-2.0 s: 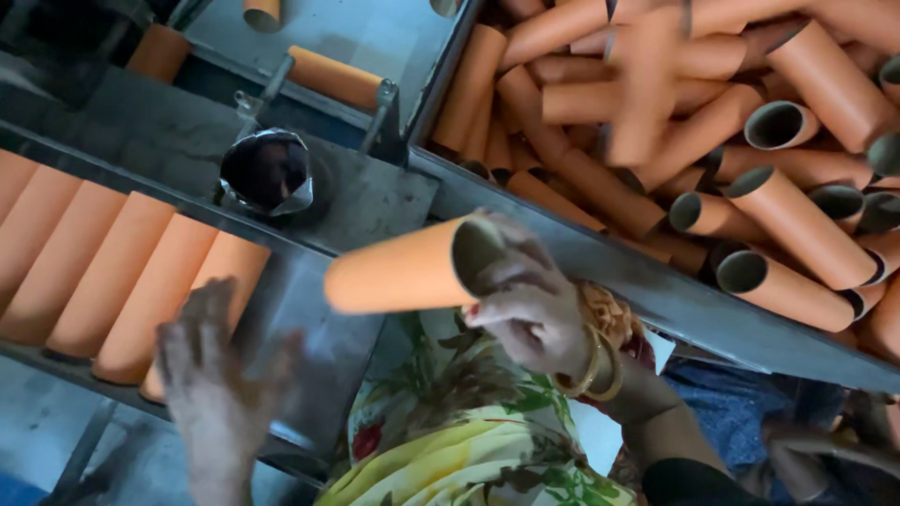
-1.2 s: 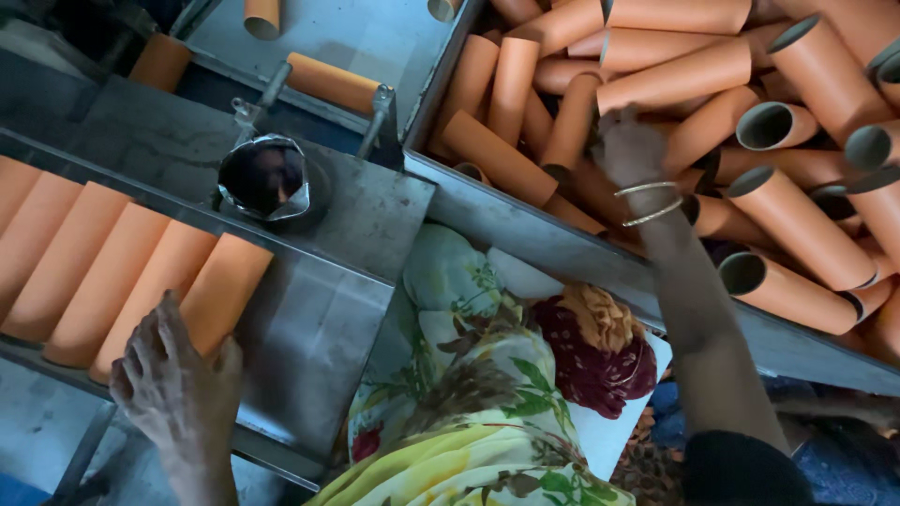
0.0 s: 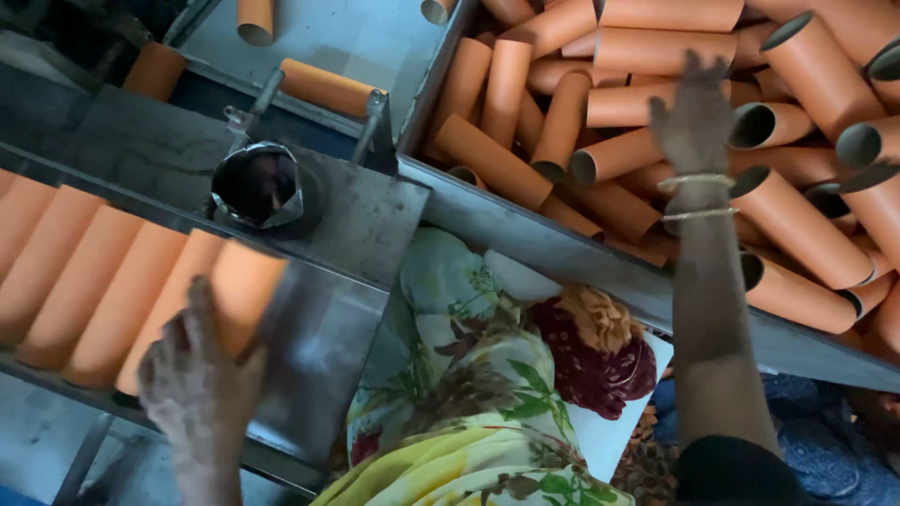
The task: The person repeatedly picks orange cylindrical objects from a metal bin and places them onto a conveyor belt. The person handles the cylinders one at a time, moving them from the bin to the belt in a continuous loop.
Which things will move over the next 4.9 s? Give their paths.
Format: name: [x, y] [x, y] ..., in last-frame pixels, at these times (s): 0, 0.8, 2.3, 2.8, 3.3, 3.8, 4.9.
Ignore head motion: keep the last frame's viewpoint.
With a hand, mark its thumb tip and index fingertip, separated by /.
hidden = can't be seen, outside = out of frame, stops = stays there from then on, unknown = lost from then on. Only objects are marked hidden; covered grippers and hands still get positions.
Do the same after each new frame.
orange cardboard tube: [239, 298] [60, 304] [60, 304] [60, 304] [60, 304] [60, 304] hidden
orange cardboard tube: [654, 104] [420, 280] [97, 335] stops
orange cardboard tube: hidden hidden [212, 308] [91, 316] stops
orange cardboard tube: [626, 152] [626, 152] [597, 124] [399, 322] [196, 308] [16, 325] [16, 325]
orange cardboard tube: [494, 160] [494, 160] [494, 160] [494, 160] [494, 160] [497, 149] [212, 312]
left hand: [260, 342]/[196, 280] [403, 340]/[350, 268] [230, 339]/[166, 302] [385, 355]/[348, 287] [223, 345]/[155, 302] [348, 341]/[300, 284] [247, 356]/[177, 326]
right hand: [652, 94]/[695, 44] [485, 303]/[481, 295] [614, 150]/[614, 140] [445, 322]/[427, 300] [531, 178]/[528, 137] [538, 204]/[575, 129] [493, 96]/[476, 52]

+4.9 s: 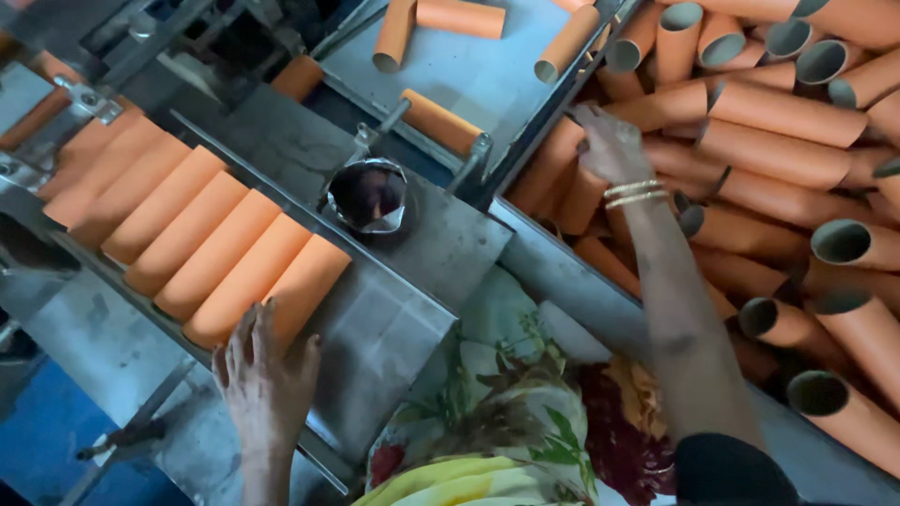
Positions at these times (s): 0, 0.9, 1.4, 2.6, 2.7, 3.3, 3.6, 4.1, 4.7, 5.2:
orange cardboard tube: [300, 295] [242, 300] [242, 300] hidden hidden hidden hidden hidden hidden hidden
orange cardboard tube: [546, 166] [344, 316] [276, 319] [252, 279] stops
orange cardboard tube: hidden [393, 348] [327, 331] [295, 299] stops
orange cardboard tube: hidden hidden hidden [560, 207] [560, 207] [560, 207] [560, 207] [560, 207] [562, 209] [548, 333]
left hand: [316, 342]/[267, 300] [360, 374]/[291, 318] [352, 392]/[293, 340] [371, 382]/[324, 344] [377, 384]/[332, 347] [374, 397]/[350, 364] [362, 395]/[342, 369] [347, 393]/[331, 367] [353, 387]/[335, 365] [482, 359]/[445, 301]
right hand: [583, 148]/[576, 105] [417, 281]/[406, 250] [514, 258]/[512, 221] [612, 306]/[603, 277] [615, 306]/[608, 278] [607, 295]/[620, 284] [602, 295]/[602, 282] [603, 301]/[593, 271] [591, 221]/[597, 193] [607, 309]/[606, 309]

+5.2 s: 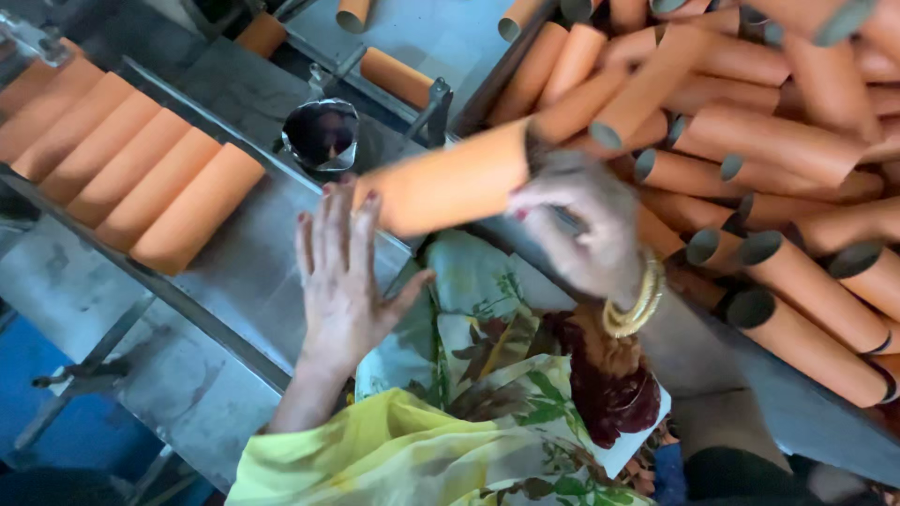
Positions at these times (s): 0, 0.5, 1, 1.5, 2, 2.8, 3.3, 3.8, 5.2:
orange cardboard tube: [443, 183] [236, 203] [207, 194] [207, 194] [207, 194] [207, 194] hidden hidden hidden
orange cardboard tube: hidden [610, 118] [545, 136] [267, 201] [234, 213] [201, 187] [201, 187] [201, 187] hidden
orange cardboard tube: hidden hidden hidden hidden [584, 121] [307, 206] [246, 188] [224, 205] [143, 178]
orange cardboard tube: hidden hidden hidden hidden hidden [331, 251] [276, 228] [261, 236] [176, 201]
orange cardboard tube: hidden hidden hidden hidden hidden [692, 145] [692, 145] [671, 121] [201, 215]
left hand: [420, 273]/[374, 199] [245, 255]/[189, 200] [392, 277]/[333, 190] [269, 259]/[218, 189] [245, 251]/[197, 203] [350, 295]/[283, 205] [288, 274]/[213, 196] [263, 288]/[212, 213] [436, 320]/[416, 228]
right hand: [523, 197]/[517, 189] [582, 147]/[614, 83] [523, 190]/[602, 101] [549, 181]/[533, 166] [598, 156]/[593, 147] [356, 218]/[330, 201] [639, 141]/[660, 98] [677, 147]/[726, 95] [462, 334]/[468, 221]

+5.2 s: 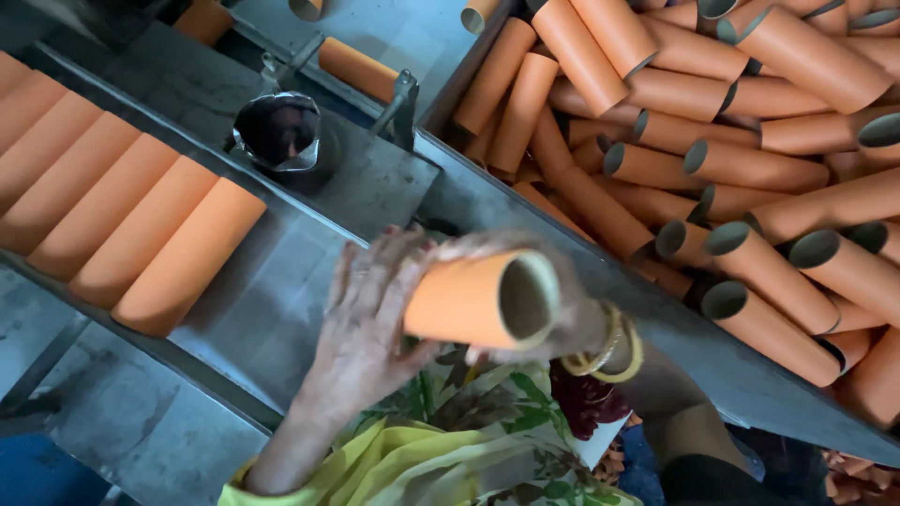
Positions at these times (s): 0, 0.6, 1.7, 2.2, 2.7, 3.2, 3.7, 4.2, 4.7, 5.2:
orange cardboard tube: [481, 298] [238, 238] [156, 234] [156, 234] [156, 234] [156, 234] hidden hidden hidden hidden
orange cardboard tube: hidden hidden [369, 189] [206, 265] [198, 253] [207, 250] [201, 233] [201, 233] hidden hidden
orange cardboard tube: hidden hidden [410, 248] [280, 281] [263, 268] [265, 265] [236, 254] [236, 254] hidden hidden
orange cardboard tube: hidden hidden [487, 84] [487, 84] [487, 84] [496, 98] [692, 87] [343, 266] [293, 255] [293, 255]
orange cardboard tube: hidden hidden [508, 118] [508, 118] [508, 118] [523, 129] [763, 131] [624, 274] [533, 288] [315, 280]
orange cardboard tube: hidden hidden hidden hidden hidden hidden hidden [851, 278] [851, 278] [824, 271]
left hand: [434, 334]/[412, 241] [239, 294]/[186, 224] [298, 285]/[220, 223] [291, 313]/[221, 250] [273, 303]/[209, 258] [268, 303]/[206, 255] [350, 314]/[296, 259] [322, 308]/[279, 245] [482, 316]/[475, 244] [366, 318]/[338, 255]
right hand: [470, 353]/[476, 236] [609, 114]/[632, 93] [476, 190]/[474, 184] [353, 214]/[345, 183] [538, 89]/[570, 41] [530, 96]/[539, 83] [655, 129]/[658, 131] [567, 260]/[562, 255] [545, 304]/[533, 300] [701, 251]/[735, 201]

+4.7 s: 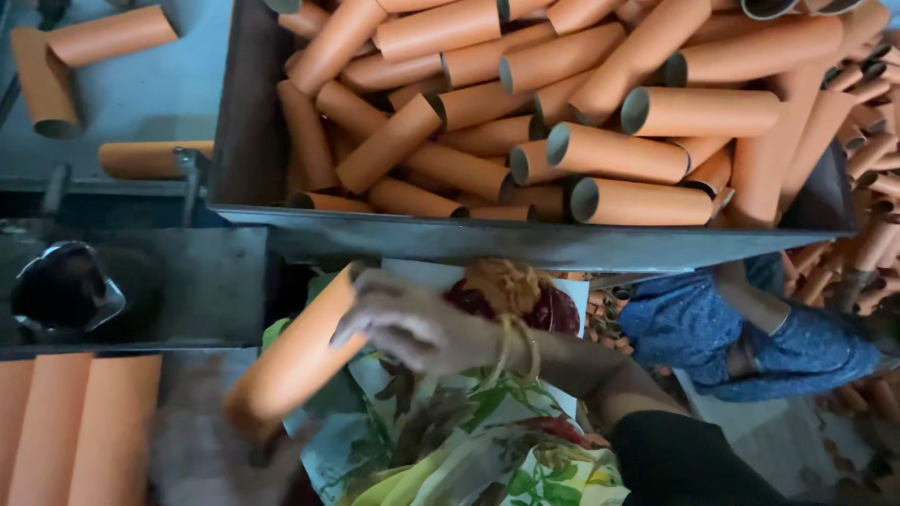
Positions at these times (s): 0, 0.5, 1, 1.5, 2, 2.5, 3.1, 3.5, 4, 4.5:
orange cardboard tube: [300, 349] [137, 426] [100, 443] [100, 443] [100, 443] [100, 443] hidden hidden hidden hidden
orange cardboard tube: [619, 153] [631, 150] [580, 111] [247, 368] [105, 432] outside outside outside hidden hidden
orange cardboard tube: [391, 143] [391, 143] [391, 143] [391, 143] [372, 142] [265, 346] [112, 434] [78, 431] outside outside
orange cardboard tube: hidden hidden hidden hidden hidden hidden hidden outside [48, 292] [29, 479]
orange cardboard tube: hidden hidden hidden hidden hidden hidden hidden hidden [121, 366] [100, 498]
left hand: [343, 358]/[286, 302] [246, 412]/[171, 377] [219, 423]/[133, 400] [289, 405]/[210, 357] [174, 448]/[79, 431] [344, 381]/[246, 332] [165, 464]/[81, 445] [165, 443]/[78, 438] [93, 486]/[14, 495] [206, 462]/[77, 449]
right hand: [359, 336]/[337, 343] [543, 173]/[543, 114] [563, 126]/[583, 76] [347, 250]/[328, 202] [403, 107]/[394, 89] [317, 332]/[298, 338] outside outside [220, 197]/[219, 174] [142, 369]/[121, 366]

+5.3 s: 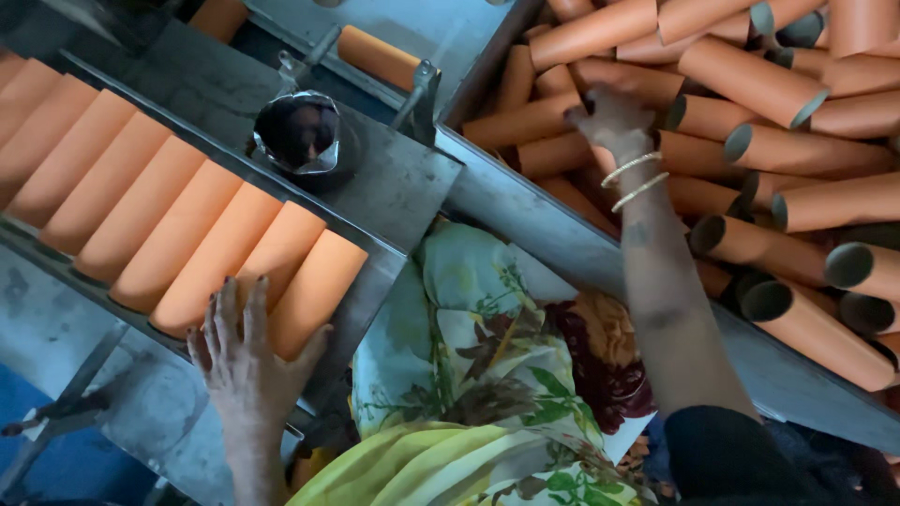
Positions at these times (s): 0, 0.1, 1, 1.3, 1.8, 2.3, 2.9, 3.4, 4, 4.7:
orange cardboard tube: [274, 264] [273, 266] [242, 299] [201, 256] [201, 256] [201, 256] [201, 256] [201, 256] hidden hidden
orange cardboard tube: [314, 295] [313, 297] [295, 321] [256, 307] stops
orange cardboard tube: hidden hidden [589, 156] [453, 336] [315, 302] [294, 289] [263, 287] [260, 291] [204, 259] [204, 259]
orange cardboard tube: hidden hidden hidden [597, 186] [597, 186] [580, 142] [565, 84] [590, 59] [557, 133] [254, 312]
orange cardboard tube: hidden hidden hidden hidden hidden hidden hidden hidden [630, 32] [242, 259]
left hand: [326, 333]/[259, 281] [325, 333]/[257, 280] [333, 347]/[274, 298] [427, 368]/[401, 301] [322, 342]/[272, 291] [322, 337]/[271, 293] [315, 334]/[263, 294] [318, 335]/[271, 298] [303, 317]/[256, 287] [296, 335]/[229, 286]
right hand: [567, 115]/[590, 104] [558, 118]/[580, 111] [630, 164]/[604, 123] [491, 350]/[472, 357] [629, 185]/[601, 152] [646, 156]/[639, 136] [606, 78]/[613, 47] [636, 66]/[655, 21] [667, 109]/[703, 49] [340, 221]/[296, 194]

